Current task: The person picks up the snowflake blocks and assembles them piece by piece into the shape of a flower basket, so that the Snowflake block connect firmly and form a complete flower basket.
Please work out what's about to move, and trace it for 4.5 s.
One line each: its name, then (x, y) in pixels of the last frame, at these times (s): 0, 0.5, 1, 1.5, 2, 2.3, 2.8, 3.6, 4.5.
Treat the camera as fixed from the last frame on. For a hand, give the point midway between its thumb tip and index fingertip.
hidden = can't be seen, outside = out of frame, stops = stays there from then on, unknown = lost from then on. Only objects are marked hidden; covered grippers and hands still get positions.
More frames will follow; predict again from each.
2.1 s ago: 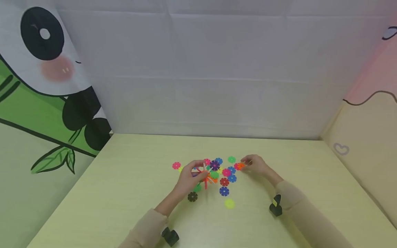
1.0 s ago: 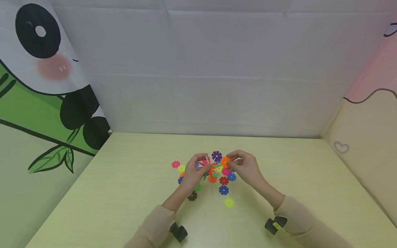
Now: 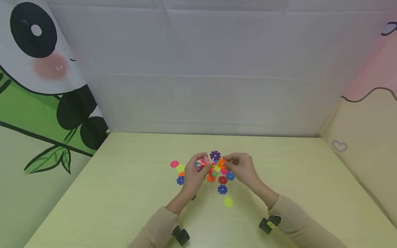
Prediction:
multicolored snowflake block assembly: (209, 166) (208, 167) (209, 166) (209, 167) (212, 168) (210, 172) (207, 174) (209, 170) (210, 166)
orange snowflake block: (221, 163) (220, 164) (221, 164) (220, 165) (222, 162) (218, 165) (215, 166) (216, 161) (216, 156)
pink snowflake block: hidden hidden hidden hidden hidden hidden (235, 165) (226, 166) (221, 163)
right hand: (217, 162) (216, 163) (217, 163) (216, 164) (218, 161) (214, 162) (229, 162) (221, 165) (216, 162)

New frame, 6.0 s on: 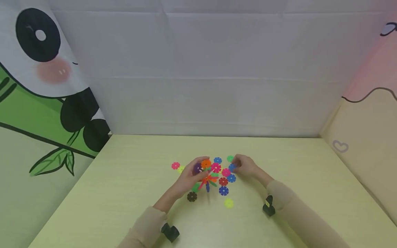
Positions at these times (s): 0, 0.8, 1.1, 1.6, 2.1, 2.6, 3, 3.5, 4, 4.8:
multicolored snowflake block assembly: (207, 176) (209, 167) (209, 167) (208, 168) (213, 171) (205, 171) (205, 171) (208, 170) (209, 164) (209, 163)
orange snowflake block: (206, 164) (207, 154) (206, 155) (204, 157) (206, 161) (199, 162) (198, 163) (200, 161) (200, 158) (201, 158)
pink snowflake block: (216, 167) (217, 156) (216, 157) (213, 157) (215, 159) (207, 159) (207, 160) (208, 158) (208, 153) (208, 152)
blue snowflake block: (232, 167) (225, 163) (222, 163) (218, 162) (221, 162) (214, 163) (214, 164) (216, 161) (217, 155) (216, 154)
blue snowflake block: (231, 178) (231, 178) (231, 178) (231, 178) (231, 178) (231, 178) (231, 175) (234, 169) (225, 162) (222, 160)
left hand: (204, 165) (204, 153) (205, 155) (205, 158) (207, 159) (202, 163) (201, 164) (203, 161) (204, 156) (204, 156)
right hand: (226, 167) (221, 162) (218, 162) (214, 163) (217, 161) (226, 168) (225, 175) (226, 168) (219, 161) (217, 159)

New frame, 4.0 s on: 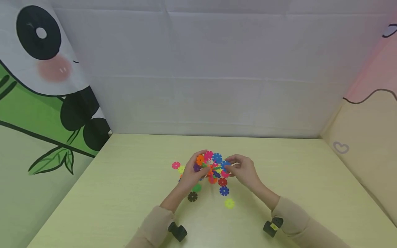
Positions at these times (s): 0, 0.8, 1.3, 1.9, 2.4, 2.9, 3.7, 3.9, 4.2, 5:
multicolored snowflake block assembly: (209, 167) (209, 166) (210, 168) (211, 168) (210, 168) (211, 176) (204, 174) (204, 172) (205, 168) (207, 168)
orange snowflake block: (200, 160) (201, 160) (201, 164) (203, 165) (202, 164) (200, 173) (191, 173) (193, 171) stops
pink snowflake block: (208, 156) (208, 155) (209, 157) (210, 158) (209, 157) (205, 168) (195, 165) (195, 163) stops
blue snowflake block: (217, 158) (216, 157) (216, 159) (217, 159) (217, 159) (212, 166) (202, 163) (201, 160) (202, 157) (204, 157)
blue snowflake block: (225, 165) (222, 164) (223, 165) (223, 166) (222, 165) (218, 166) (212, 166) (212, 162) (213, 158) (214, 158)
pink snowflake block: (225, 174) (225, 174) (225, 174) (225, 174) (225, 174) (225, 174) (225, 173) (227, 172) (222, 163) (220, 163)
left hand: (204, 158) (204, 158) (206, 161) (207, 161) (207, 161) (207, 166) (198, 166) (199, 164) (200, 161) (201, 160)
right hand: (219, 164) (217, 162) (217, 163) (218, 163) (217, 163) (213, 167) (219, 172) (221, 169) (218, 162) (216, 162)

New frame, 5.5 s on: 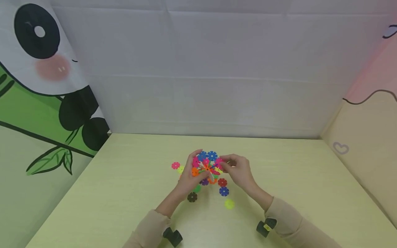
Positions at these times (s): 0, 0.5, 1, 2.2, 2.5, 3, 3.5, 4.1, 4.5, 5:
multicolored snowflake block assembly: (207, 168) (209, 170) (203, 177) (205, 168) (206, 168) (207, 171) (206, 170) (204, 174) (201, 173) (202, 176)
orange snowflake block: (195, 172) (202, 180) (196, 186) (199, 179) (201, 179) (204, 184) (205, 184) (206, 188) stops
pink snowflake block: (196, 163) (197, 166) (190, 172) (192, 166) (193, 166) (195, 173) (194, 173) (196, 185) (193, 185) (194, 188)
blue snowflake block: (202, 156) (204, 159) (194, 167) (197, 160) (197, 158) (196, 164) (196, 164) (191, 172) (188, 172) (189, 176)
blue snowflake block: (212, 156) (212, 157) (203, 163) (205, 155) (206, 154) (204, 157) (202, 156) (195, 164) (191, 164) (192, 167)
pink snowflake block: (219, 163) (219, 161) (212, 167) (214, 158) (215, 157) (212, 158) (212, 156) (204, 160) (200, 160) (200, 162)
red snowflake block: (222, 183) (222, 183) (222, 183) (222, 165) (220, 164) (218, 163) (217, 163) (213, 164) stops
dark blue snowflake block: (224, 192) (224, 192) (224, 192) (224, 192) (224, 192) (224, 192) (224, 192) (224, 192) (227, 189) (225, 173)
left hand: (201, 160) (200, 159) (198, 164) (199, 156) (200, 155) (201, 160) (202, 160) (198, 163) (195, 163) (196, 167)
right hand: (214, 162) (215, 160) (215, 166) (218, 163) (216, 163) (214, 162) (213, 163) (215, 168) (220, 189) (219, 172)

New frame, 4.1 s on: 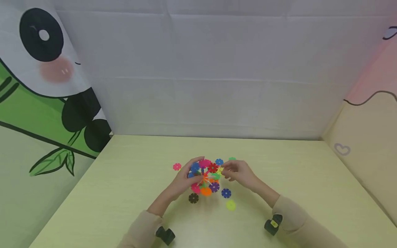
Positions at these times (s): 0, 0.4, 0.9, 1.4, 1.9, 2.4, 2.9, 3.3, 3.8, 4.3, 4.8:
multicolored snowflake block assembly: (204, 177) (201, 176) (202, 180) (206, 180) (208, 180) (212, 179) (213, 179) (211, 176) (212, 177) (211, 179) (210, 182)
orange snowflake block: (206, 192) (203, 191) (205, 193) (209, 195) (211, 194) (215, 192) (215, 191) (210, 185) (210, 185) (209, 178) (207, 171)
pink snowflake block: (196, 188) (193, 188) (194, 191) (199, 194) (201, 195) (204, 190) (205, 190) (200, 184) (201, 178) (201, 173) (199, 172)
blue snowflake block: (195, 167) (192, 167) (192, 170) (196, 171) (198, 171) (202, 170) (203, 174) (205, 176) (206, 180) (203, 185) (203, 192)
pink snowflake block: (204, 163) (200, 163) (200, 165) (205, 167) (206, 166) (210, 165) (215, 168) (216, 168) (217, 179) (214, 186) (213, 194)
red snowflake block: (213, 168) (209, 167) (210, 170) (213, 169) (214, 168) (220, 166) (224, 168) (224, 172) (224, 178) (224, 184) (222, 188)
dark blue snowflake block: (226, 194) (226, 193) (224, 177) (219, 178) (218, 176) (225, 175) (226, 179) (224, 176) (224, 177) stops
left hand: (198, 166) (196, 167) (196, 170) (200, 171) (202, 171) (202, 170) (200, 168) (201, 169) (203, 175) (201, 171) (197, 168)
right hand: (215, 172) (220, 192) (219, 176) (214, 175) (214, 174) (216, 167) (216, 170) (214, 171) (213, 171) (212, 172) (210, 177)

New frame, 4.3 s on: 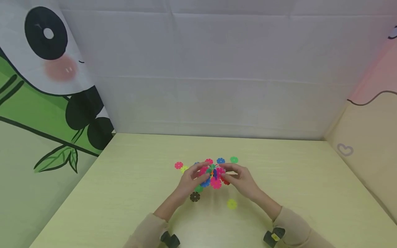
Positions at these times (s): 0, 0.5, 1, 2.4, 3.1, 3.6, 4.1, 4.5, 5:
multicolored snowflake block assembly: (213, 176) (212, 179) (210, 177) (209, 176) (209, 175) (206, 174) (201, 171) stops
orange snowflake block: (211, 175) (209, 169) (208, 162) hidden hidden (204, 159) (196, 158) stops
pink snowflake block: (203, 170) (201, 170) (199, 169) hidden hidden (196, 165) (189, 164) stops
blue snowflake block: (205, 183) (205, 190) (206, 188) (198, 185) (198, 184) (198, 184) (193, 181) (193, 180) (196, 179)
pink snowflake block: (216, 183) (215, 191) (215, 190) (208, 186) (209, 187) (208, 186) (203, 182) (203, 182) (207, 180)
red snowflake block: (226, 181) (224, 186) (223, 183) (219, 181) (219, 182) (216, 181) (210, 176) (211, 176) (215, 176)
green snowflake block: (234, 160) (234, 160) (234, 160) (234, 161) (219, 158) (216, 161) (209, 158) (209, 157) (210, 153)
yellow snowflake block: (232, 204) (232, 204) (232, 204) (232, 204) (232, 204) (232, 204) (232, 204) (231, 203) (230, 184)
left hand: (204, 169) (199, 166) (203, 167) (198, 162) (198, 163) (199, 161) (191, 160) stops
right hand: (214, 170) (212, 175) (214, 175) (228, 159) (213, 157) (211, 159) (220, 179) (224, 203) (223, 183)

